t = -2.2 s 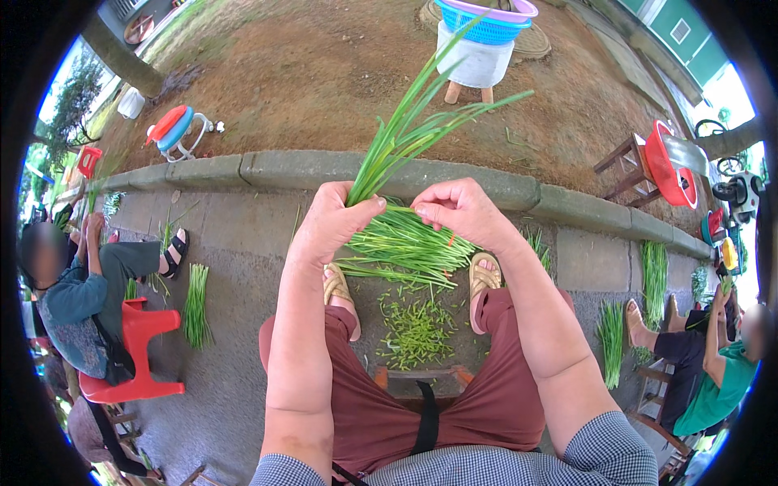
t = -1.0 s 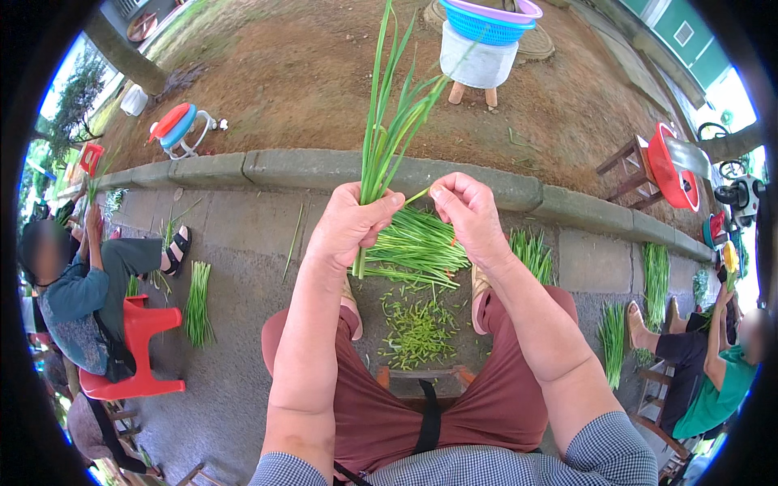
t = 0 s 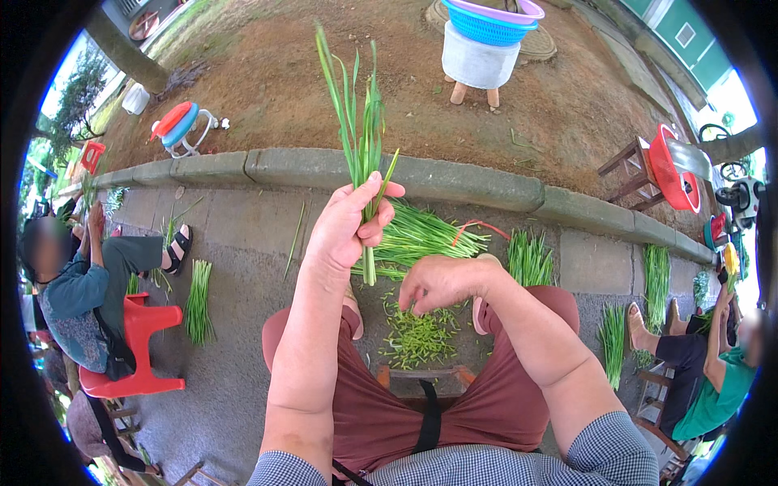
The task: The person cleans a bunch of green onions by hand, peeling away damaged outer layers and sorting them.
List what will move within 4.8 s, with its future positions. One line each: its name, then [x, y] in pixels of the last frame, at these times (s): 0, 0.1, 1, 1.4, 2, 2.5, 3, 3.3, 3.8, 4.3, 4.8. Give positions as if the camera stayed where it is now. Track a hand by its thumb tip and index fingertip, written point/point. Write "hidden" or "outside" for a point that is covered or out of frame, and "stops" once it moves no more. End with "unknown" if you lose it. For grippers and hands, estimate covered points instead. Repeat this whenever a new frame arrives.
bunch of green onions: [365, 158] [370, 157] [426, 206] [410, 268] [443, 348] [435, 378] [439, 377] [441, 374] [439, 378] [434, 378] [427, 380]
left hand: [375, 172]/[397, 191] [380, 175]/[401, 195] [379, 223]/[378, 213] [325, 313]/[327, 301] [383, 374]/[371, 361] [383, 394]/[368, 388] [375, 398]/[358, 396] [373, 397]/[353, 395] [368, 396]/[347, 395] [365, 392]/[349, 394] [369, 389]/[351, 390]
right hand: [416, 307]/[409, 303] [409, 277]/[405, 274] [427, 198]/[418, 190] [432, 276]/[405, 260] [598, 251]/[573, 215] [505, 357]/[506, 349] [530, 320]/[528, 310] [526, 328]/[524, 319] [539, 346]/[540, 342] [550, 317]/[547, 316] [491, 348]/[482, 327]

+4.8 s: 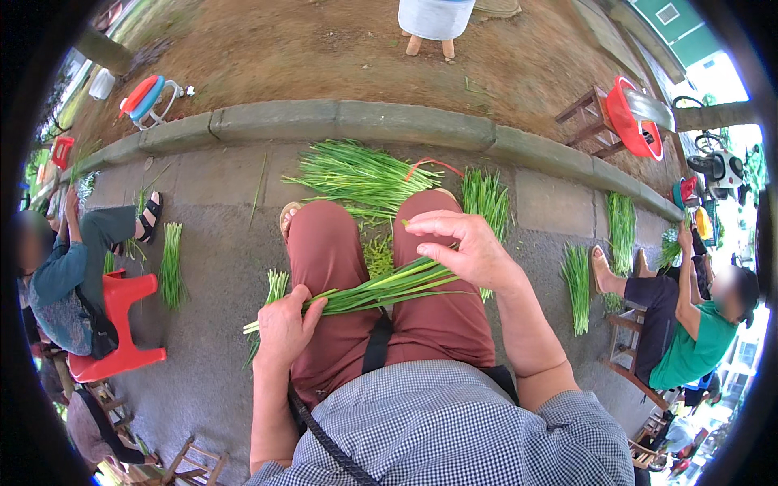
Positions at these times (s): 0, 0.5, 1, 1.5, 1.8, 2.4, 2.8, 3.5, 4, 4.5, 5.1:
right hand: [428, 243]/[416, 221] [465, 223]/[458, 216] [451, 247]/[445, 239] [449, 254]/[454, 253] [448, 238]/[451, 237] [468, 203]/[468, 199] [426, 228]/[426, 219] [485, 243]/[481, 233] [475, 246]/[472, 237] [473, 239]/[472, 239] [493, 202]/[493, 195]

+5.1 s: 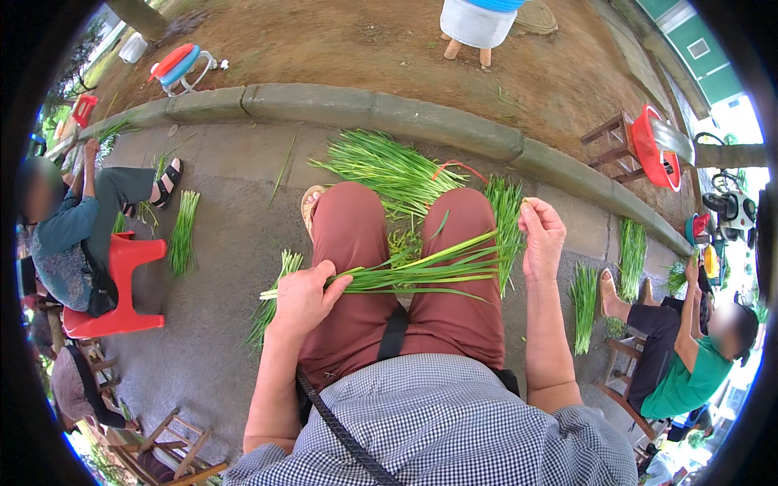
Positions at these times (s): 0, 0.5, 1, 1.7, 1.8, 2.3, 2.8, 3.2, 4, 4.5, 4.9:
bunch of green onions: [391, 277] [392, 276] [401, 274] [404, 275] [404, 275] [401, 274] [398, 275] [396, 276] [389, 274] [413, 269] [416, 269]
left hand: [348, 280]/[327, 283] [347, 279]/[328, 282] [345, 278]/[325, 283] [344, 278]/[324, 283] [343, 278]/[324, 283] [346, 279]/[325, 283] [345, 279]/[325, 284] [346, 279]/[325, 284] [340, 269]/[324, 282] [352, 269]/[332, 282] [349, 264]/[330, 280]
right hand: [521, 208]/[522, 201] [466, 219]/[469, 212] [489, 248]/[490, 233] [491, 249]/[490, 228] [490, 249]/[489, 232] [493, 252]/[492, 245] [498, 239]/[498, 238] [484, 214]/[481, 200] [433, 284]/[422, 248] [540, 268]/[533, 241] [505, 268]/[505, 260]

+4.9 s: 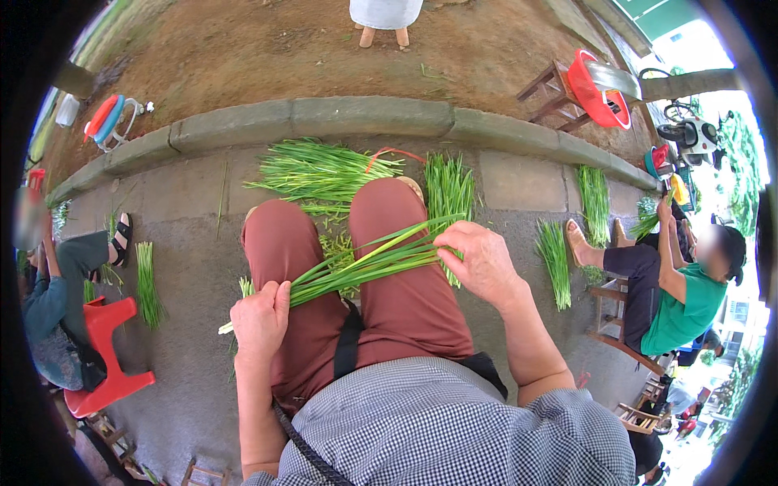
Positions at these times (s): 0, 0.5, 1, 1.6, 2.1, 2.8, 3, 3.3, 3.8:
bunch of green onions: [350, 273] [347, 272] [345, 273] [342, 276] [335, 279] stops
left hand: [285, 284]/[273, 304] [287, 285]/[273, 303] [289, 286]/[274, 304] [291, 287]/[276, 305] [294, 289]/[276, 306] [293, 286]/[276, 304] [293, 287]/[276, 305] [299, 293]/[276, 305] [308, 305]/[278, 306]
right hand: [445, 250]/[443, 243] [424, 234]/[419, 224] [425, 238]/[426, 232] [438, 214]/[439, 213] [352, 234]/[341, 232] [412, 246]/[411, 239] [415, 247]/[416, 243] [419, 251]/[421, 248] [424, 249]/[419, 243]

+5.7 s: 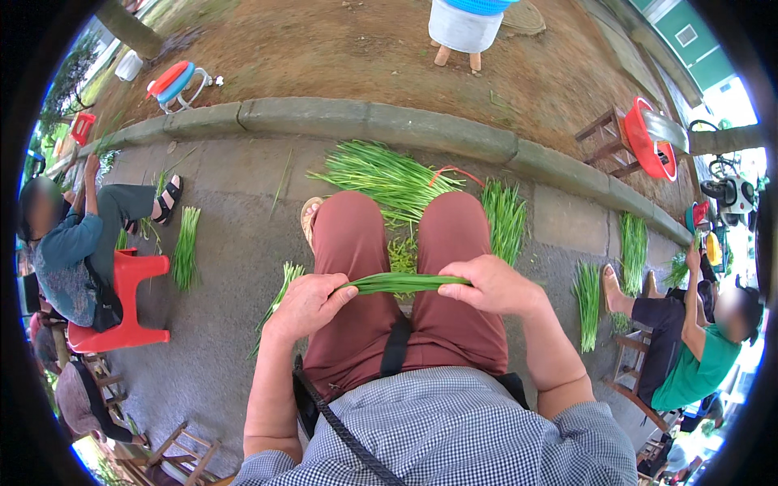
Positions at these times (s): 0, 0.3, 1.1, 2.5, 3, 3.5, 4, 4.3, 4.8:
bunch of green onions: [391, 283] [410, 271] [405, 271] [406, 263] [403, 266] [406, 262] [409, 262] [403, 259] [399, 254]
left hand: [355, 292]/[341, 296] [351, 283]/[336, 303] [349, 277]/[334, 303] [352, 273]/[336, 300] [355, 277]/[340, 300] [363, 289]/[340, 298] [361, 287]/[335, 297] [360, 285]/[335, 299] [358, 277]/[337, 298]
right hand: [447, 289]/[448, 279] [509, 245]/[514, 232] [467, 279]/[470, 275] [429, 314]/[429, 306] [413, 294]/[412, 283] [438, 302]/[446, 300] [453, 305]/[458, 305] [446, 308]/[454, 308] [460, 289]/[461, 286]

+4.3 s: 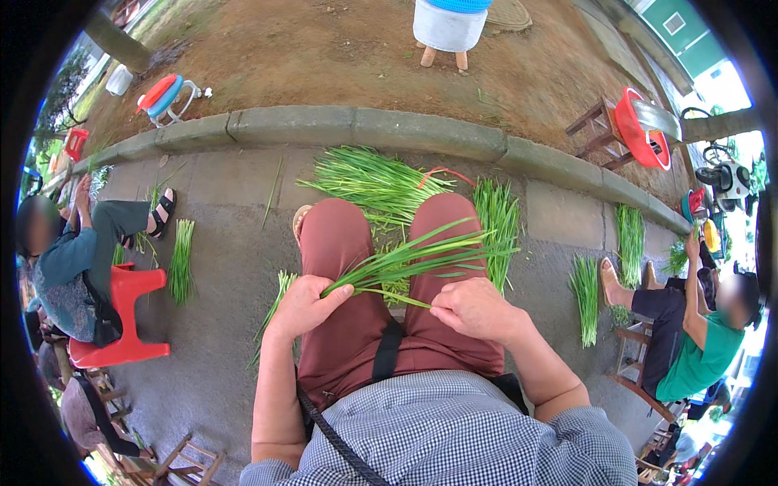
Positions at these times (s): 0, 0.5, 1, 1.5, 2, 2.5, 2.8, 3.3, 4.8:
left hand: [349, 290]/[326, 305] [347, 283]/[327, 304] [341, 283]/[322, 308] [341, 286]/[322, 307] [342, 285]/[323, 307] [341, 282]/[323, 308] [337, 274]/[320, 309] stops
right hand: [437, 311]/[446, 311] [450, 291]/[450, 288] [427, 303]/[425, 294] [475, 227]/[475, 218] [487, 235]/[486, 230] [488, 230]/[489, 227] [494, 223]/[495, 224] [422, 307]/[415, 297] [402, 311]/[404, 308]

